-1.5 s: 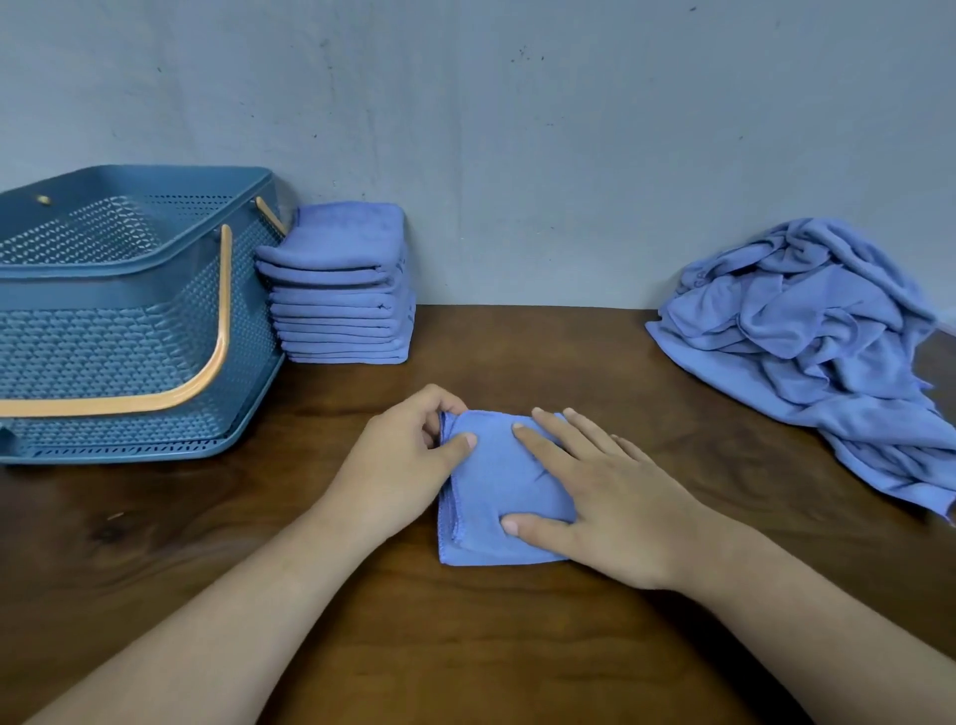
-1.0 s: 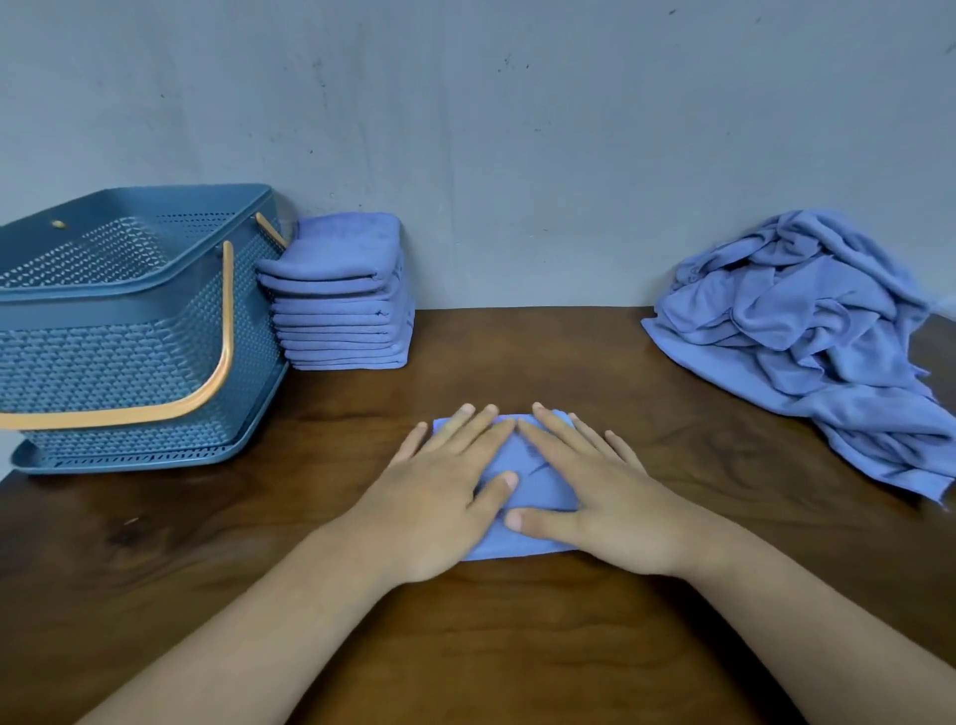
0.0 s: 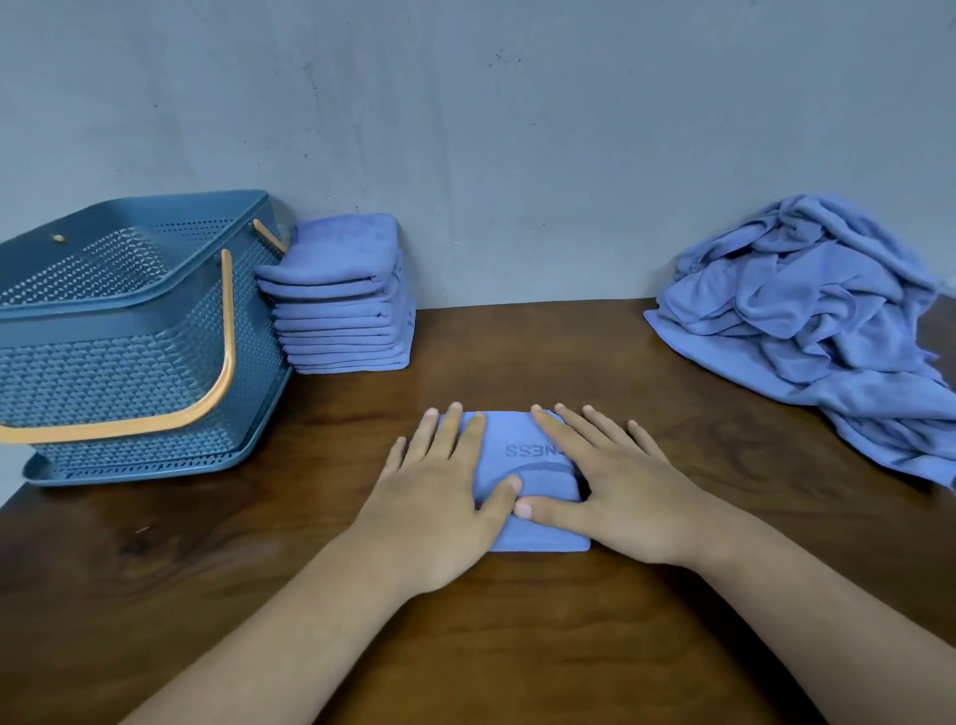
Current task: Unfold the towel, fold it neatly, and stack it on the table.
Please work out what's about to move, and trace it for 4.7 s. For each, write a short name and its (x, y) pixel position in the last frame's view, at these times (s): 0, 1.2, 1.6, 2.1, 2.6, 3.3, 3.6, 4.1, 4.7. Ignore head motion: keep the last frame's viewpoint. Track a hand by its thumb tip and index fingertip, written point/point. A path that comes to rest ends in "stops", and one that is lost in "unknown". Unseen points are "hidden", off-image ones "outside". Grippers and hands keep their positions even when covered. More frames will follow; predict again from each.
blue towel: (511, 475) (519, 431) (434, 391) (311, 201) (340, 239) (331, 241) stops
left hand: (513, 470)/(482, 402) (466, 393)/(476, 387) (343, 340)/(369, 355) (217, 341)/(265, 322) (285, 342)/(312, 331) (337, 351)/(351, 342) (439, 396)/(445, 371) (580, 419)/(584, 387) (806, 232)/(805, 202)
right hand: (520, 498)/(536, 401) (571, 387)/(561, 373) (465, 330)/(455, 315) (329, 120)/(337, 123) (363, 225)/(377, 234) (409, 225)/(429, 215) (542, 325)/(536, 312) (747, 357)/(743, 328) (800, 348)/(804, 315)

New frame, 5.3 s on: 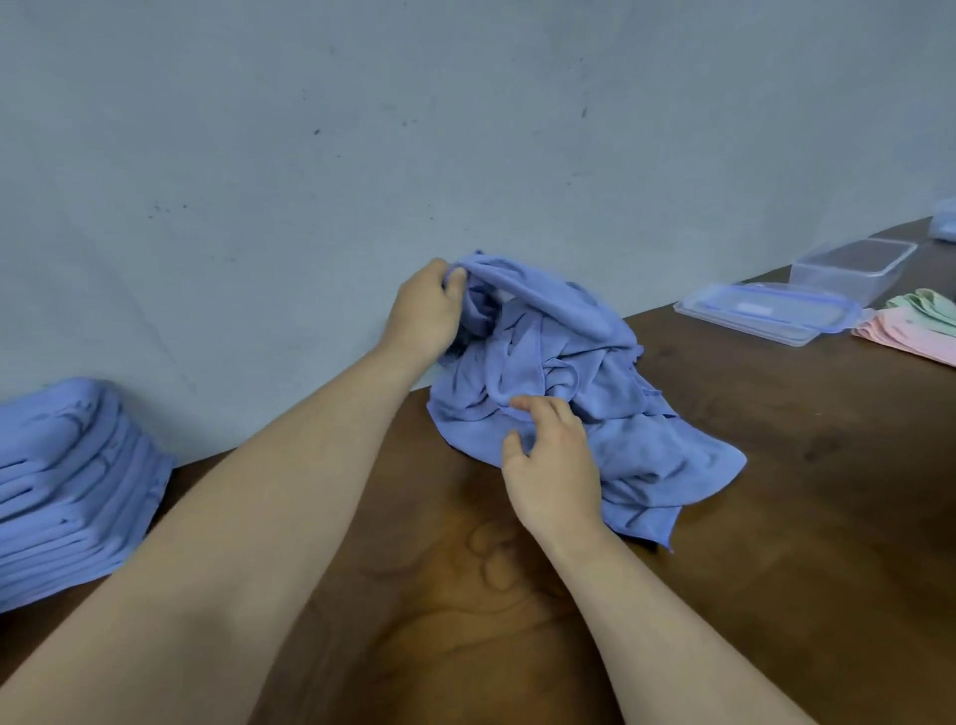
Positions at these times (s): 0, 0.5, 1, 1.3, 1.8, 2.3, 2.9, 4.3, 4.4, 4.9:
blue towel: (523, 296) (319, 534) (313, 623) (327, 612) (347, 608) (305, 649) (319, 692) outside outside outside
left hand: (453, 269)/(452, 294) (289, 550)/(281, 574) (245, 613)/(253, 549) (257, 599)/(232, 626) (239, 619)/(199, 640) (221, 597)/(221, 546) (223, 584)/(228, 572) (237, 556)/(257, 566) (245, 576)/(258, 563) (233, 580)/(242, 543)
right hand: (516, 432)/(511, 400) (431, 481)/(420, 458) (343, 601)/(323, 588) (376, 554)/(363, 546) (445, 480)/(432, 486) (428, 490)/(435, 451) (373, 554)/(370, 523) (305, 659)/(272, 674) (298, 659)/(268, 667) (267, 689)/(262, 651)

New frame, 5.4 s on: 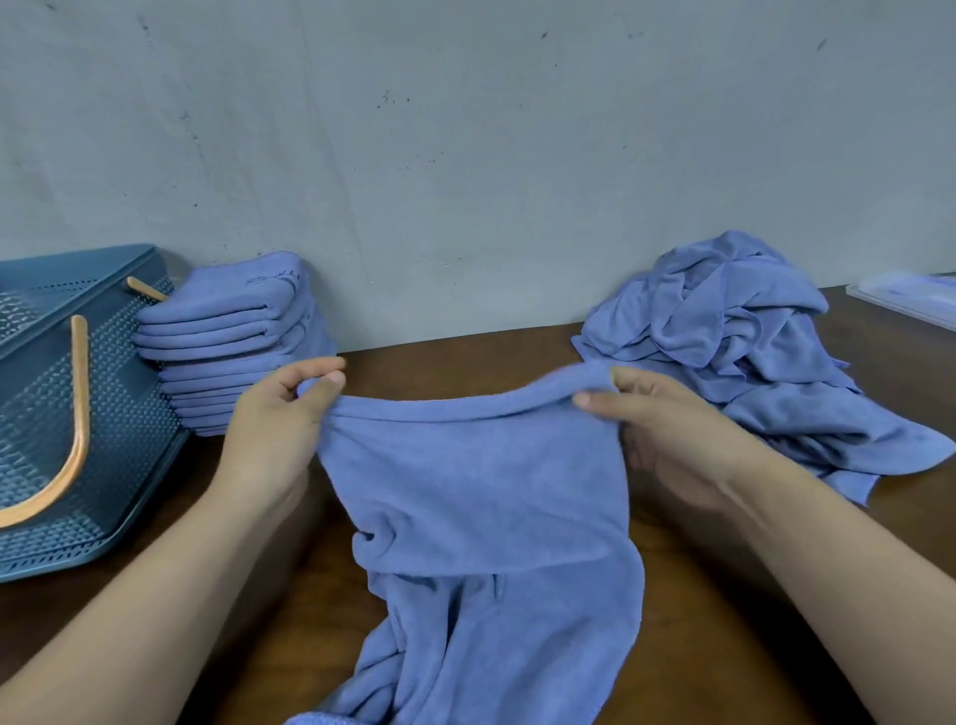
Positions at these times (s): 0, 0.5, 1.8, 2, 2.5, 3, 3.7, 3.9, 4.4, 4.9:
blue towel: (490, 546) (486, 540) (467, 519) (467, 540) (477, 534) (492, 605) (502, 596) (498, 625) (480, 650) (471, 653)
left hand: (341, 371)/(346, 360) (435, 473)/(437, 434) (344, 481)/(316, 570) (379, 612)/(345, 685) (354, 673)/(393, 673) outside/(389, 718) (172, 724)/(256, 690) outside (247, 678)/(319, 661) outside
right hand: (573, 413)/(569, 414) (580, 455)/(585, 408) (560, 531)/(583, 553) (583, 666)/(598, 640) (685, 610)/(680, 617) (643, 722)/(619, 710) (691, 722)/(689, 713) outside (667, 675)/outside outside

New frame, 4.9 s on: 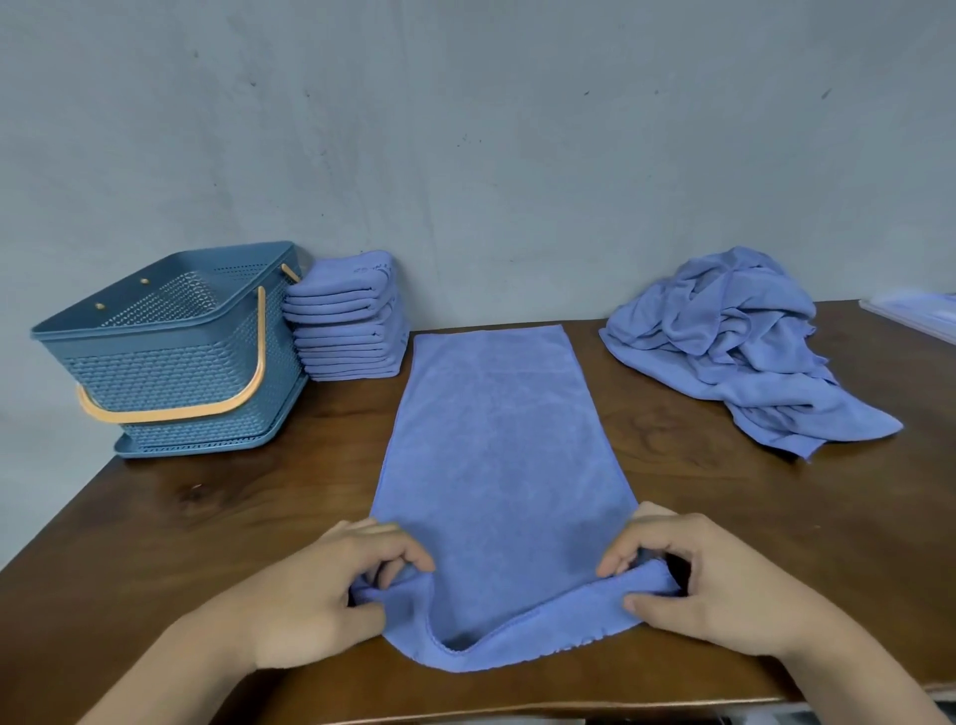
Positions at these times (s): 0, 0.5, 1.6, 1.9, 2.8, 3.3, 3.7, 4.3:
blue towel: (500, 486) (501, 475) (504, 463) (535, 496) (536, 494) (536, 487) (536, 473) (533, 478)
left hand: (375, 602)/(425, 586) (376, 556)/(346, 565) (477, 404)/(465, 387) (528, 467)/(510, 416) (445, 401)/(440, 373) (460, 453)/(457, 448) (453, 423)/(443, 425) (432, 435)/(448, 422)
right hand: (624, 601)/(603, 572) (621, 601)/(631, 585) (521, 407)/(518, 380) (545, 454)/(535, 407) (573, 402)/(581, 370) (604, 448)/(595, 439) (598, 408)/(612, 408) (591, 428)/(586, 414)

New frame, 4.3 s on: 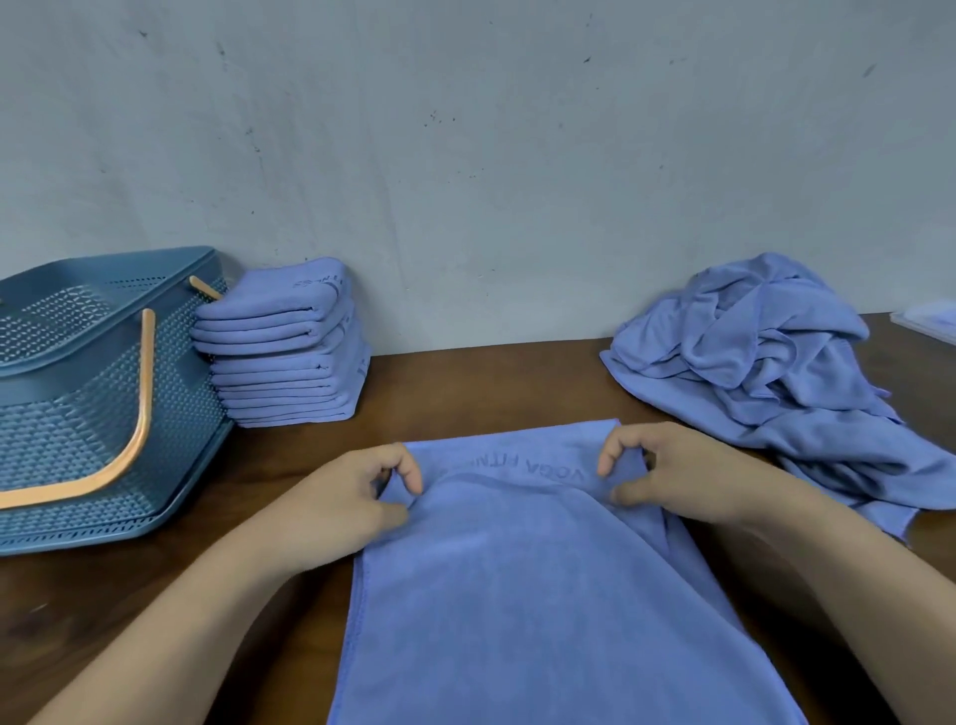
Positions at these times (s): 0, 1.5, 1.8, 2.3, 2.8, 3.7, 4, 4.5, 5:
blue towel: (535, 576) (530, 556) (530, 553) (528, 558) (524, 564) (508, 571) (517, 582) (527, 571) (524, 569)
left hand: (394, 511)/(416, 492) (393, 466)/(404, 446) (386, 464)/(391, 430) (450, 459)/(458, 429) (450, 489)/(435, 433) (480, 646)/(444, 529) (490, 672)/(441, 533) (473, 488)/(444, 432) (478, 470)/(484, 421)
right hand: (610, 495)/(603, 476) (619, 422)/(595, 416) (612, 433)/(590, 421) (608, 418)/(587, 393) (561, 471)/(562, 421) (524, 587)/(530, 494) (619, 634)/(613, 520) (550, 479)/(557, 427) (527, 476)/(525, 421)

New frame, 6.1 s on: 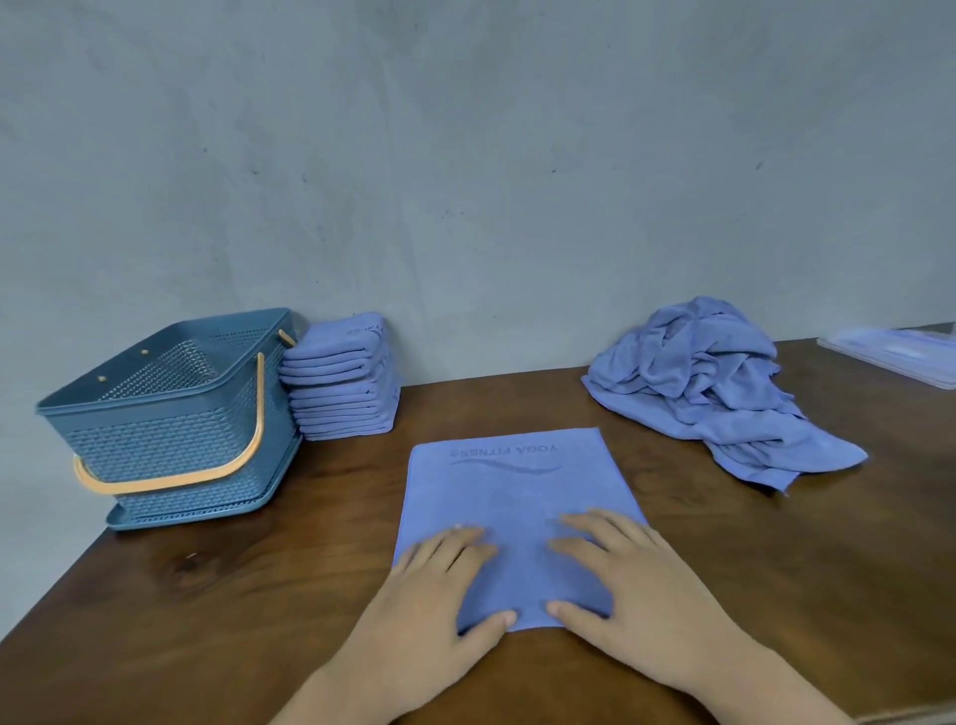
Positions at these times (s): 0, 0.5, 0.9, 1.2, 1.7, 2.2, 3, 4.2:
blue towel: (520, 523) (525, 516) (521, 513) (523, 510) (519, 496) (519, 477) stops
left hand: (517, 611)/(507, 543) (519, 600)/(513, 609) (496, 608)/(486, 603) (420, 597)/(432, 592) (423, 522)/(424, 531) (433, 442)/(424, 426) (422, 456)/(438, 440) (464, 498)/(461, 447)
right hand: (549, 604)/(538, 542) (545, 623)/(546, 607) (602, 588)/(587, 582) (646, 555)/(625, 545) (638, 510)/(632, 523) (593, 433)/(593, 410) (587, 449)/(582, 423) (556, 484)/(563, 433)

